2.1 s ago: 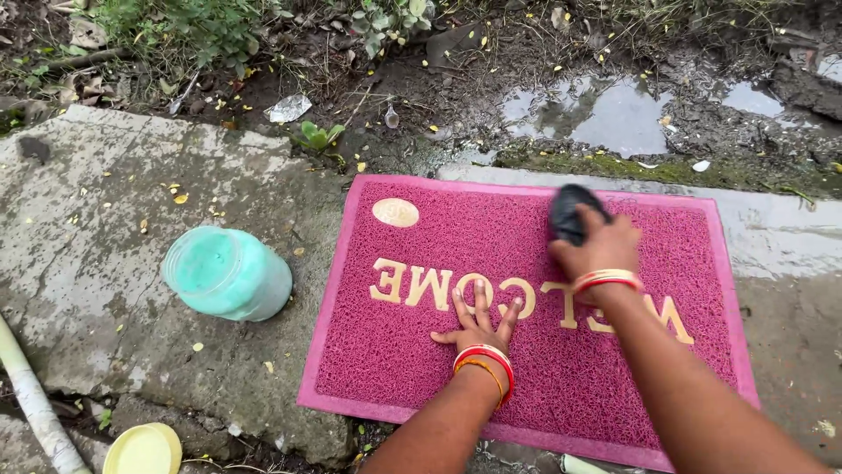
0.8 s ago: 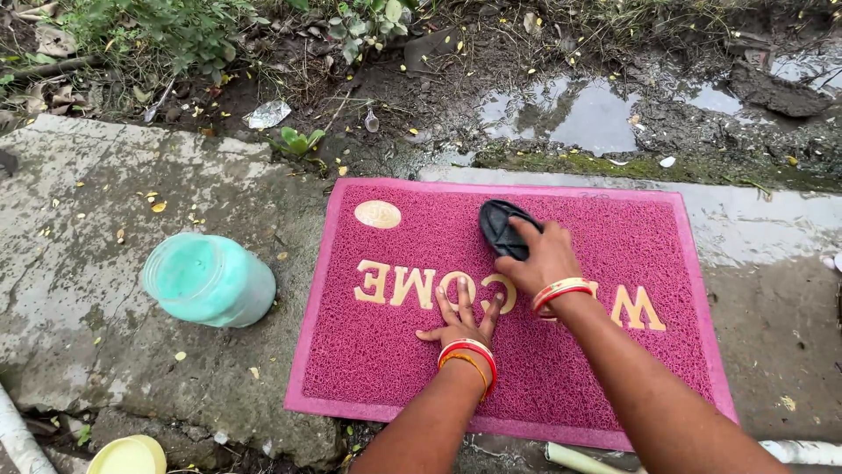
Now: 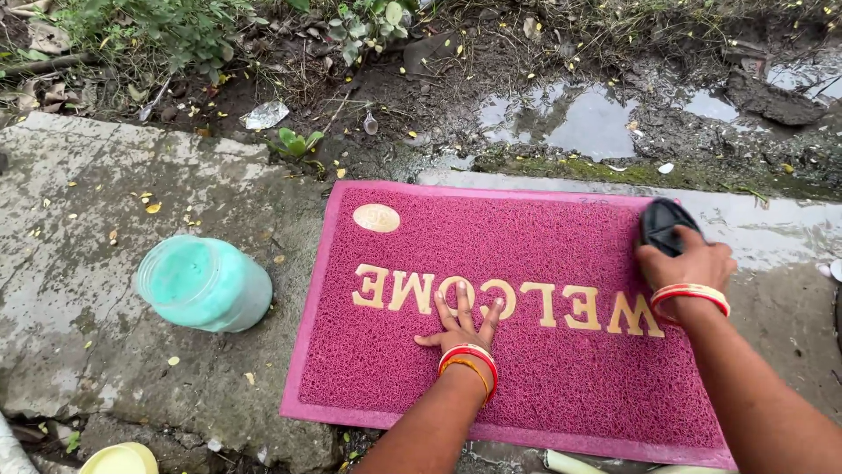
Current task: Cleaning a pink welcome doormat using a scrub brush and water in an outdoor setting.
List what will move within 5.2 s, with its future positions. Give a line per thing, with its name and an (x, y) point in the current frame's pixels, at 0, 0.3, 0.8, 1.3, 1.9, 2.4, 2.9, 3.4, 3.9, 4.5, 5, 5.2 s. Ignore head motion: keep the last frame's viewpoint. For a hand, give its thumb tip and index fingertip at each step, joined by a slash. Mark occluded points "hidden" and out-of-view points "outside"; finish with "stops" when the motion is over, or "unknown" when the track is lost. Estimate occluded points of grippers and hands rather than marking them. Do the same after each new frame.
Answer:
black scrub brush with green bristles: (671, 233) (542, 274) (557, 322) (564, 348) (646, 380) (683, 385) (652, 378) (619, 366) (583, 355) (671, 335) (641, 310) (627, 306)
left hand: (470, 364)/(498, 299) (475, 350)/(495, 296) (466, 406)/(496, 299) (466, 406)/(493, 299) (457, 398)/(494, 302) (457, 382)/(491, 301) (454, 383)/(492, 299) (457, 400)/(490, 302) (460, 418)/(494, 299) (460, 421)/(493, 301) (459, 415)/(492, 301) (467, 419)/(495, 302)
right hand: (622, 257)/(654, 231) (540, 311)/(551, 261) (553, 366)/(563, 312) (552, 390)/(578, 340) (627, 416)/(668, 378) (653, 419)/(706, 388) (625, 412)/(672, 377) (600, 402)/(635, 363) (570, 394)/(603, 353) (646, 369)/(689, 337) (618, 345)/(657, 309) (594, 337)/(647, 307)

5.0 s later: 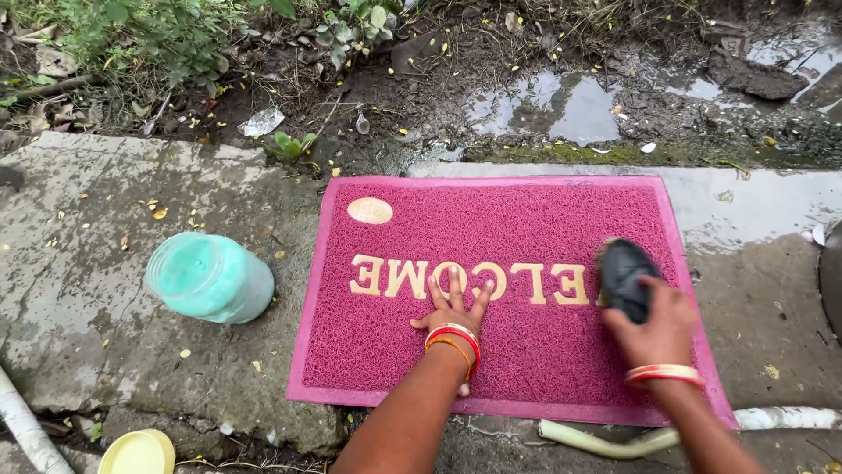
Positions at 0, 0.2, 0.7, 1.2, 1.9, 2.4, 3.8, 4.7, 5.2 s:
black scrub brush with green bristles: (629, 280) (616, 278) (641, 258) (664, 238) (527, 231) (573, 214) (501, 196) (619, 194) (667, 233)
left hand: (459, 389)/(487, 281) (467, 393)/(490, 281) (459, 391)/(490, 282) (467, 398)/(491, 283) (465, 395)/(491, 283) (458, 358)/(493, 281) (473, 335)/(495, 279) (468, 344)/(500, 283) (465, 360)/(494, 281)
right hand: (608, 315)/(644, 279) (586, 309)/(635, 278) (619, 287)/(663, 260) (636, 265)/(679, 243) (511, 260)/(540, 224) (551, 241)/(589, 214) (488, 226)/(511, 191) (596, 218)/(638, 197) (634, 265)/(675, 238)

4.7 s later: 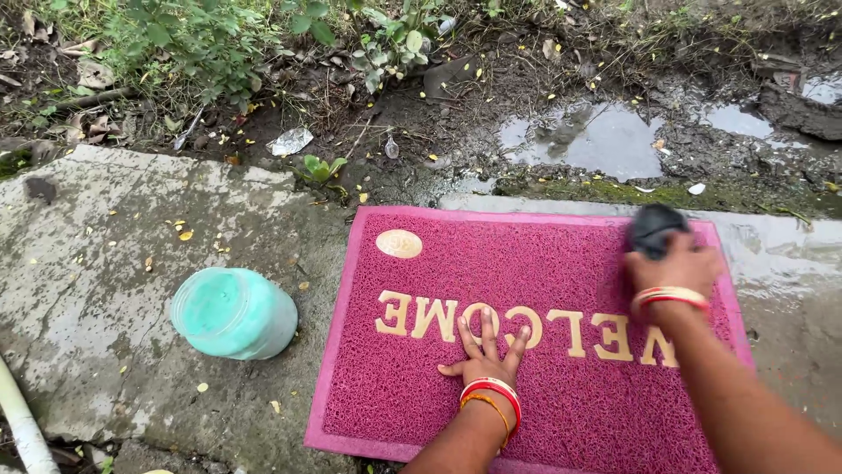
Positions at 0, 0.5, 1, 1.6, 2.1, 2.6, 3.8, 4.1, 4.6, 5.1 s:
black scrub brush with green bristles: (658, 237) (712, 283) (721, 337) (617, 379) (630, 355) (679, 349) (719, 347) (703, 347) (701, 379) outside
pink welcome doormat: (539, 337) (539, 337) (539, 337) (539, 337) (539, 337) (530, 337) (518, 328) (515, 321) (528, 328) (645, 373)
left hand: (491, 392)/(527, 326) (488, 410)/(521, 325) (482, 458)/(519, 336) (455, 411)/(445, 380) outside/(528, 423) (517, 449)/(528, 397) (539, 379)/(526, 380) (538, 367)/(517, 370) (558, 391)/(545, 386) outside/(713, 466)
right hand: (632, 261)/(679, 240) (674, 316)/(721, 288) (674, 375)/(725, 340) (604, 425)/(642, 376) (624, 381)/(681, 339) (651, 371)/(717, 365) (702, 346)/(745, 359) (704, 344)/(694, 352) (675, 403)/(744, 366) outside

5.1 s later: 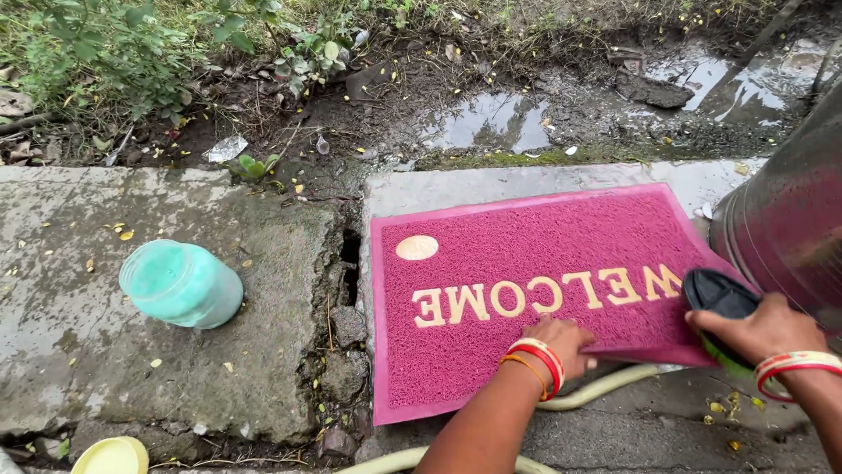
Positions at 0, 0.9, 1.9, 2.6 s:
black scrub brush with green bristles: (724, 312) (527, 293) (520, 288) (526, 284)
left hand: (599, 353)/(595, 343) (461, 296)/(451, 279) (406, 277)/(361, 278) (440, 305)/(425, 258)
right hand: (693, 320)/(773, 315) (515, 320)/(558, 279) (513, 319)/(539, 258) (508, 325)/(529, 256)

